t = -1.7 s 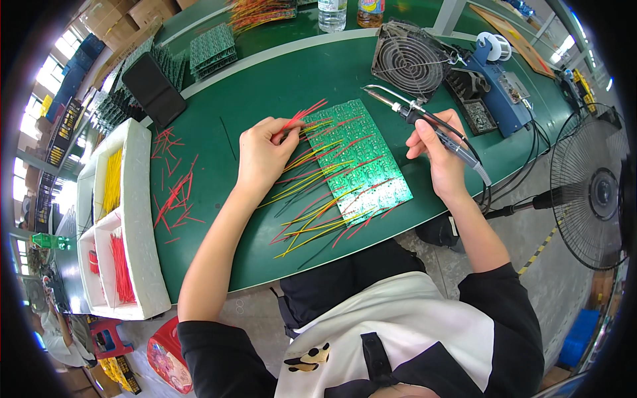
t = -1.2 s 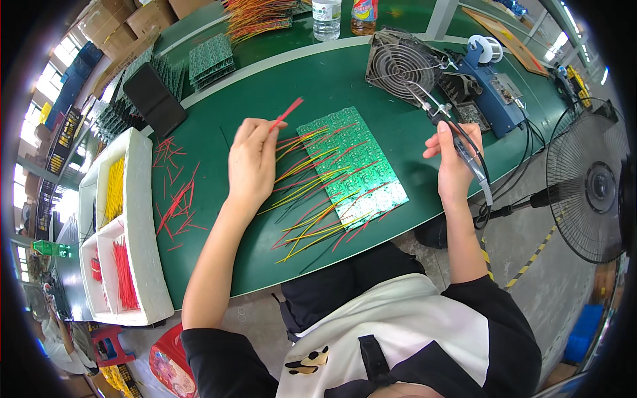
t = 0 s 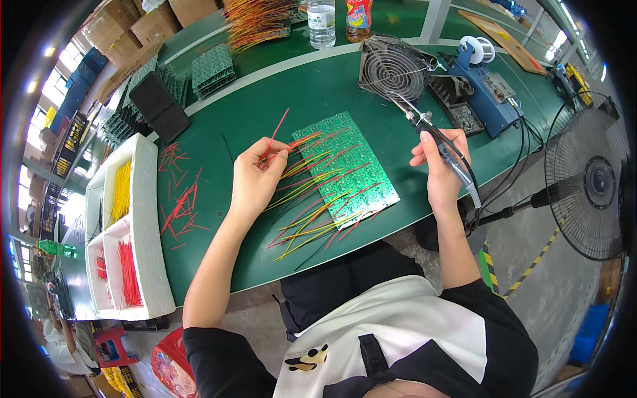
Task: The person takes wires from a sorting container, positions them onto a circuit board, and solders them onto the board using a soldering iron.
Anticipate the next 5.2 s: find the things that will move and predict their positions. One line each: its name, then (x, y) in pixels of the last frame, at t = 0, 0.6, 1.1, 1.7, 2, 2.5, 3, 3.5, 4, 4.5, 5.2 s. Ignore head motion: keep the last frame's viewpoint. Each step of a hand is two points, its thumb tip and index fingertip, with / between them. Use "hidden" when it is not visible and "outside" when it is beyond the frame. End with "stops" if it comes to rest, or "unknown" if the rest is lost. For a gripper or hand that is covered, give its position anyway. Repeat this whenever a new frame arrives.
soldering iron: (438, 142) (423, 154) (408, 161) (400, 164) (399, 164) (420, 150) (430, 147) (438, 145) (441, 148) (438, 147) (418, 183)
bunch of red wires: (279, 148) (291, 150) (292, 151) (293, 152) (293, 153) (293, 152) (228, 111) (304, 172) (311, 170) stops
left hand: (285, 153)/(286, 154) (294, 163)/(292, 164) (295, 160)/(294, 159) (294, 160)/(294, 157) (295, 160)/(294, 157) (296, 161)/(294, 158) (237, 127)/(242, 123) (312, 173)/(312, 172) (314, 174)/(312, 170) (317, 174)/(316, 169) (319, 173)/(318, 168)
right hand: (424, 134)/(434, 136) (416, 148)/(423, 154) (400, 156)/(409, 160) (390, 163)/(399, 163) (390, 162)/(399, 163) (416, 146)/(422, 151) unknown

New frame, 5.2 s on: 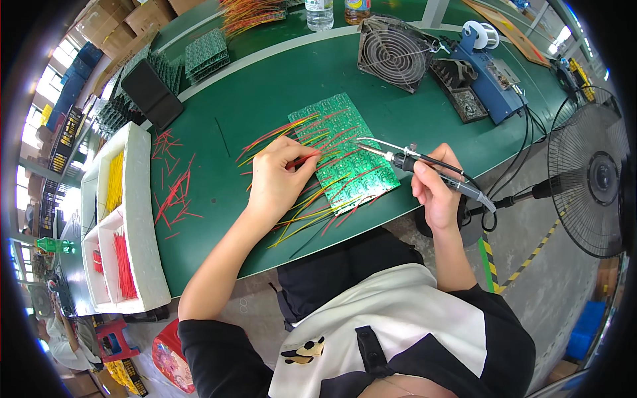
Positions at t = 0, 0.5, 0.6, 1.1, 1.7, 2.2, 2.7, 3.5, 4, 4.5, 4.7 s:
soldering iron: (419, 168) (410, 170) (408, 170) (409, 170) (418, 169) (425, 168) (453, 139) (453, 142) (449, 141) (444, 141) (439, 148)
green circuit board with wires: (343, 151) (343, 151) (343, 151) (343, 151) (343, 151) (343, 151) (343, 147) (337, 131) stops
bunch of red wires: (312, 155) (313, 155) (313, 155) (314, 155) (314, 155) (315, 154) (363, 216) (296, 160) (303, 154) stops
left hand: (315, 157)/(315, 151) (316, 158)/(317, 152) (316, 159)/(317, 152) (315, 158)/(316, 152) (315, 158)/(315, 151) (314, 158)/(314, 150) (348, 221)/(361, 205) (300, 157)/(300, 153) (307, 156)/(308, 152) stops
right hand: (418, 163)/(427, 168) (407, 166)/(417, 171) stops

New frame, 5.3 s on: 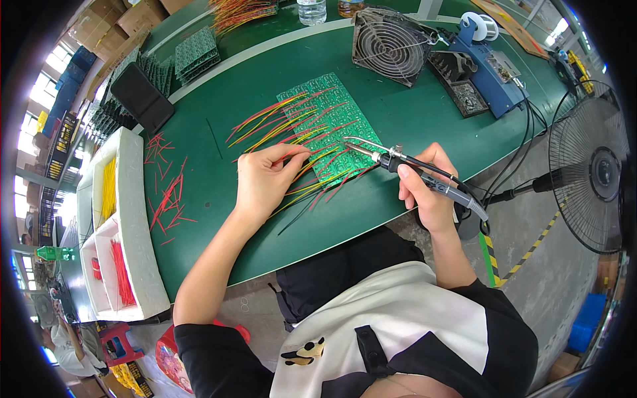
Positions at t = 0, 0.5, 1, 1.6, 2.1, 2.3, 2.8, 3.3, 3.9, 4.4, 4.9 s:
soldering iron: (408, 170) (408, 171) (432, 157) (456, 136) (454, 137) (455, 139) (456, 139) (438, 145) (416, 159) (405, 165) (416, 159)
green circuit board with wires: (331, 128) (331, 128) (331, 128) (332, 128) (330, 127) (328, 125) (319, 109) stops
bunch of red wires: (299, 153) (299, 152) (298, 153) (341, 209) (329, 207) (332, 205) (320, 187) (312, 143) (317, 144) stops
left hand: (300, 156)/(301, 152) (300, 154)/(301, 151) (300, 154)/(301, 151) (336, 196)/(342, 180) (312, 189)/(320, 168) (317, 185)/(322, 165) (309, 164)/(305, 132) (305, 146)/(301, 141) (310, 151)/(307, 147) stops
right hand: (401, 168)/(416, 171) (400, 168)/(415, 173) (432, 152)/(438, 157) (450, 131)/(456, 138) (446, 135)/(455, 138) (447, 135)/(455, 140) (448, 136)/(456, 140) (426, 140)/(437, 140) (408, 159)/(420, 159) (397, 163)/(410, 165) (412, 157)/(422, 160)

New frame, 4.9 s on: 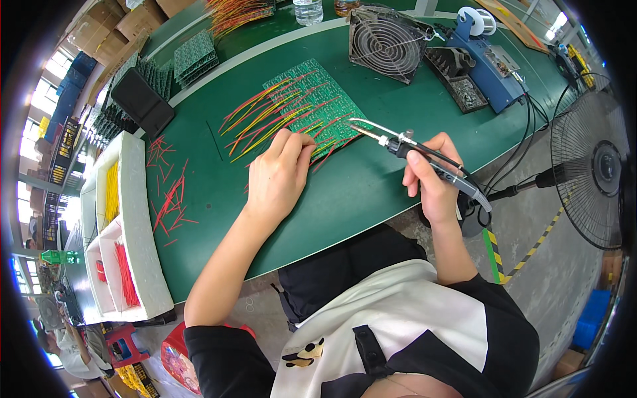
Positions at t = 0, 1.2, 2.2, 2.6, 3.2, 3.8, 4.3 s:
soldering iron: (415, 156) (467, 130) (467, 122) (467, 116) stops
bunch of black wires: hidden hidden (106, 200) (92, 201) (85, 203) (104, 195) (90, 204)
left hand: (311, 148)/(308, 147) (320, 228)/(319, 213) (110, 206)/(107, 208) (90, 200)/(91, 200) (84, 201)/(86, 200) (108, 204)/(108, 201) (95, 201)/(97, 201)
right hand: (410, 154)/(421, 157) (467, 125)/(467, 136) (466, 115)/(466, 125) stops

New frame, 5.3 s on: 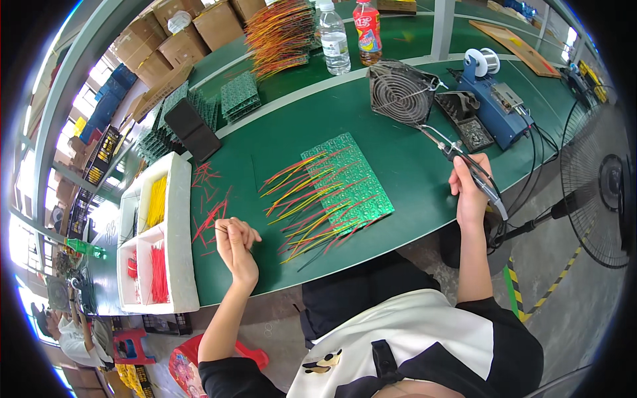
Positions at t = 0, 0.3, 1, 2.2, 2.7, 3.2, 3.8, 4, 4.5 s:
soldering iron: (461, 162) (463, 162) (463, 166) (449, 162) (440, 164) (439, 167) (415, 185) stops
green circuit board with wires: (346, 182) (346, 182) (357, 195) (364, 207) stops
bunch of black wires: (221, 228) (230, 222) (315, 153) (316, 178) (326, 177) stops
left hand: (228, 223)/(238, 232) (241, 219)/(247, 227) (314, 146)/(314, 151) (322, 180)/(320, 179) (325, 177)/(322, 179) stops
right hand: (457, 158)/(463, 163) (457, 158)/(463, 163) (456, 162)/(462, 165) (443, 158)/(450, 160) (438, 162)/(446, 165) (436, 164)/(445, 168) (409, 183)/(420, 185) stops

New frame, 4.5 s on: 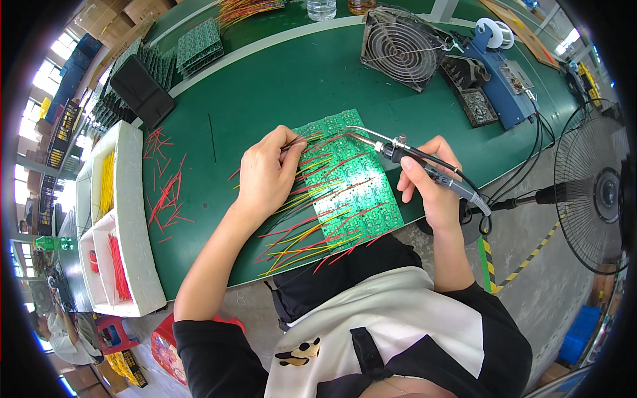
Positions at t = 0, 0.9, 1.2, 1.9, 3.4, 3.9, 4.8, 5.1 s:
soldering iron: (410, 161) (452, 138) (460, 139) (457, 138) (405, 158) (404, 159) (415, 155) (445, 142)
green circuit board with wires: (348, 179) (348, 179) (348, 179) (333, 154) stops
bunch of black wires: (299, 141) (276, 144) (280, 158) hidden (305, 146) (304, 146) (306, 143) (270, 150)
left hand: (302, 143)/(293, 147) (281, 146)/(274, 146) (287, 163)/(275, 158) (337, 201)/(327, 189) (306, 148)/(303, 145) (305, 146)/(302, 145) (304, 147)/(301, 143) (270, 154)/(265, 151)
right hand: (405, 159)/(417, 162) (450, 134)/(454, 140) (457, 136)/(462, 141) (453, 134)/(458, 137) (399, 152)/(410, 158) (396, 154)/(410, 160) (410, 148)/(419, 155) (439, 136)/(447, 143)

